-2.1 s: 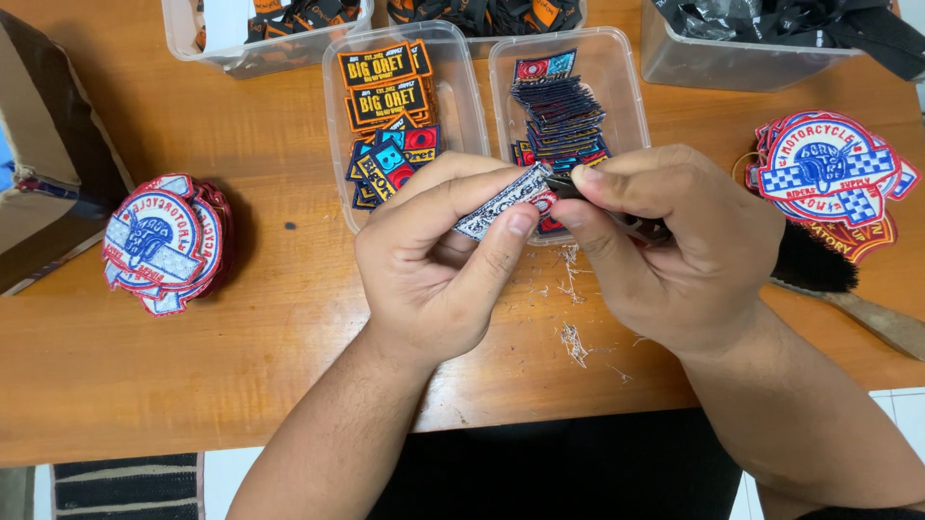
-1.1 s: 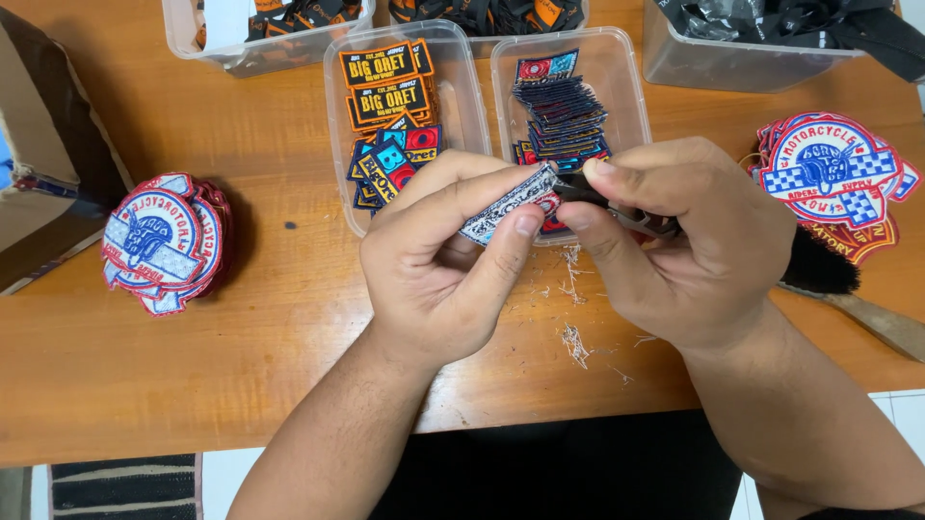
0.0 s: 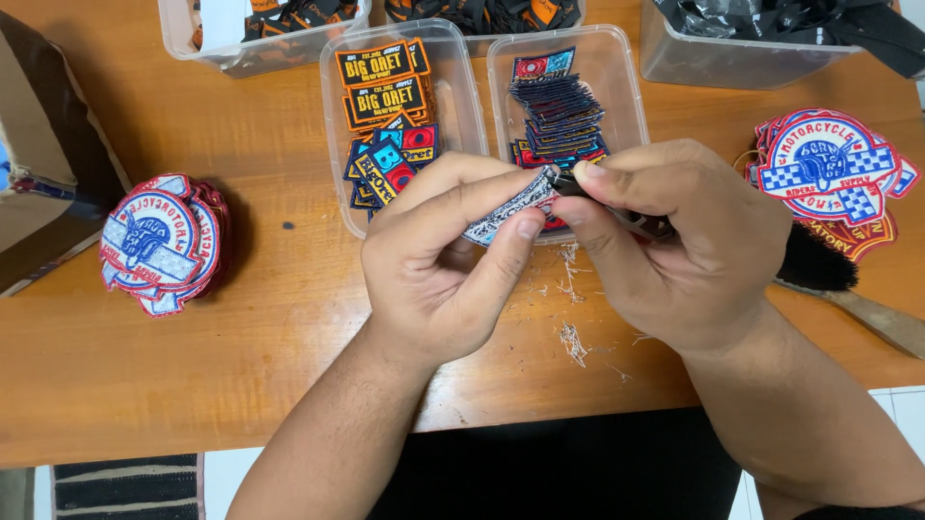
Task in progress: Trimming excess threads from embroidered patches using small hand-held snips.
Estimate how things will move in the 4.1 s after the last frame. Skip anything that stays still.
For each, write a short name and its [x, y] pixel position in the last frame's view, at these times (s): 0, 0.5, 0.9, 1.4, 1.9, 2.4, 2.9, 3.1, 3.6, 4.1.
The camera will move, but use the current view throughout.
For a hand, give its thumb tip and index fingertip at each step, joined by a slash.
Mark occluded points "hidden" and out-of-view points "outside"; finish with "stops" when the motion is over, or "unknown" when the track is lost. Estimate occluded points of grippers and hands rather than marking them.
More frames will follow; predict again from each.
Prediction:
rectangular embroidered patch with red and blue squares: [515, 207] [498, 196] [500, 197] [500, 198] [503, 200] [509, 200] stops
left hand: [529, 212]/[540, 175] [510, 203]/[516, 167] [512, 202]/[520, 173] [514, 205]/[521, 172] [519, 206]/[523, 176] [523, 206]/[528, 171] stops
right hand: [565, 197]/[597, 181] [571, 200]/[600, 179] [556, 201]/[590, 185] [558, 203]/[586, 185] [566, 201]/[595, 188] [555, 208]/[587, 187] [561, 205]/[587, 186] [558, 206]/[590, 185] [555, 216]/[584, 187] [556, 205]/[584, 188]

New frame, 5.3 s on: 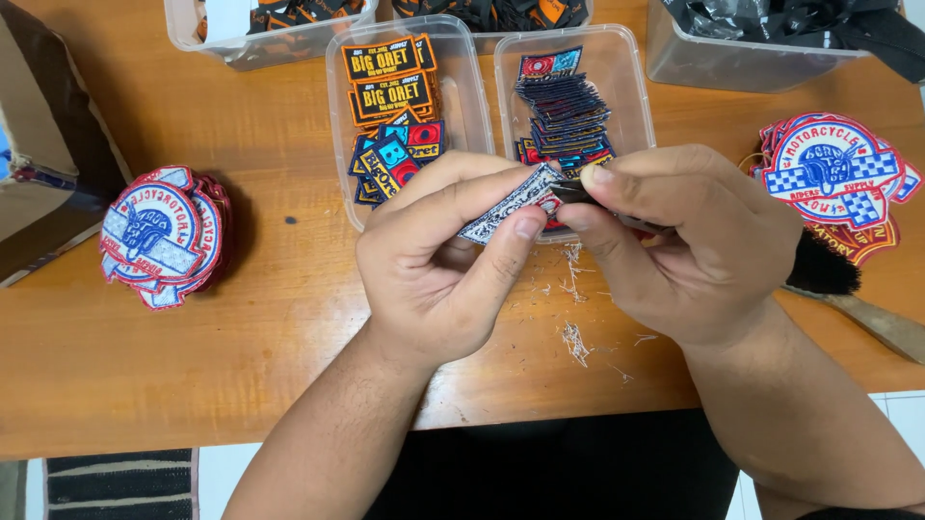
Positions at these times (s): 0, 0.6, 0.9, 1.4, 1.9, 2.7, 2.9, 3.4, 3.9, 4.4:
rectangular embroidered patch with red and blue squares: [513, 204] [511, 200] [500, 198] stops
small black thread snips: [610, 208] [610, 209] [611, 205] [608, 190] [602, 194] [592, 214] [601, 198] stops
left hand: [529, 209]/[535, 173] [529, 206]/[535, 169] [520, 201]/[527, 178] [519, 193]/[526, 183] [516, 193]/[517, 193] stops
right hand: [573, 201]/[602, 185] [570, 203]/[601, 188] [570, 203]/[603, 185] [576, 190]/[602, 165] [571, 195]/[590, 169] [561, 218]/[574, 191] [573, 199]/[592, 180] [566, 197]/[589, 177] [570, 189]/[584, 175] [572, 201]/[586, 180]

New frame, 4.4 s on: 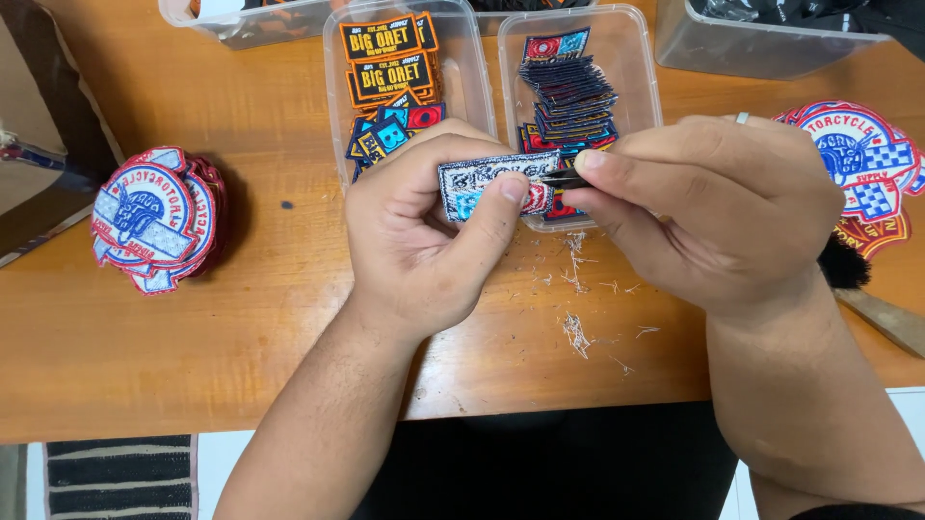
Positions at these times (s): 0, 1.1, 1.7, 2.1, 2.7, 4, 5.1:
rectangular embroidered patch with red and blue squares: [500, 186] [509, 169] [511, 168] [508, 165] [507, 168] [505, 169] [518, 155]
small black thread snips: [601, 185] [618, 175] [619, 175] [623, 175] [615, 179] [616, 185] [608, 189]
left hand: [518, 176]/[519, 178] [522, 175]/[531, 149] [526, 177]/[534, 153] [518, 173]/[526, 153] [522, 180]/[535, 159] [518, 180]/[530, 153] [479, 182]/[531, 165]
right hand: [578, 187]/[593, 165] [575, 167]/[613, 142] [578, 167]/[609, 142] [586, 167]/[618, 141] [577, 173]/[602, 152] [577, 176]/[605, 156] [568, 186]/[601, 163]

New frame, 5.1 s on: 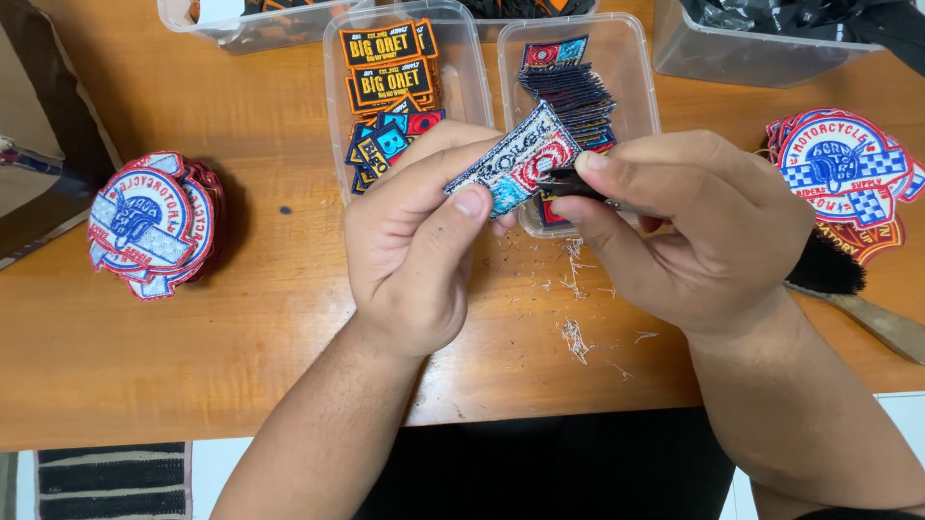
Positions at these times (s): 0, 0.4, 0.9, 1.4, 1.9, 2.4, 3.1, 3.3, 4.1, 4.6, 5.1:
small black thread snips: [604, 195] [597, 193] [597, 192] [620, 182] [622, 184] [615, 192] stops
right hand: [565, 192]/[597, 169] [559, 193]/[588, 168] [566, 188]/[586, 172] [585, 179]/[617, 150] [587, 180]/[613, 152] [586, 191]/[609, 169] [573, 189]/[603, 165] [572, 185]/[600, 166] [578, 185]/[607, 164] [572, 183]/[602, 162] [571, 184]/[599, 161]

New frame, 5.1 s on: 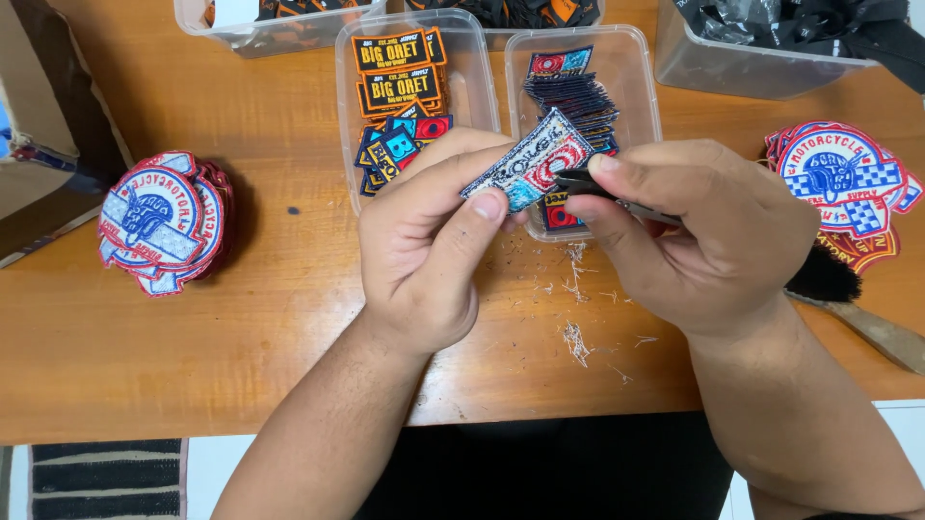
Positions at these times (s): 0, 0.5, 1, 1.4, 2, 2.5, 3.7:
rectangular embroidered patch with red and blue squares: [530, 162] [525, 150] [526, 134] [532, 139] [535, 142] [524, 136] [523, 140]
small black thread snips: [617, 196] [583, 229] [605, 193] [604, 196] [602, 198] [610, 191] [621, 199]
left hand: [494, 192]/[538, 171] [488, 185]/[533, 162] [492, 178]/[528, 145] [499, 182]/[530, 145] [498, 184]/[532, 152] [503, 180]/[512, 149] [529, 198]/[505, 149]
right hand: [579, 191]/[608, 169] [547, 235]/[576, 204] [572, 194]/[605, 171] [571, 194]/[602, 174] [573, 194]/[596, 180] [570, 190]/[607, 163] [579, 193]/[622, 161]

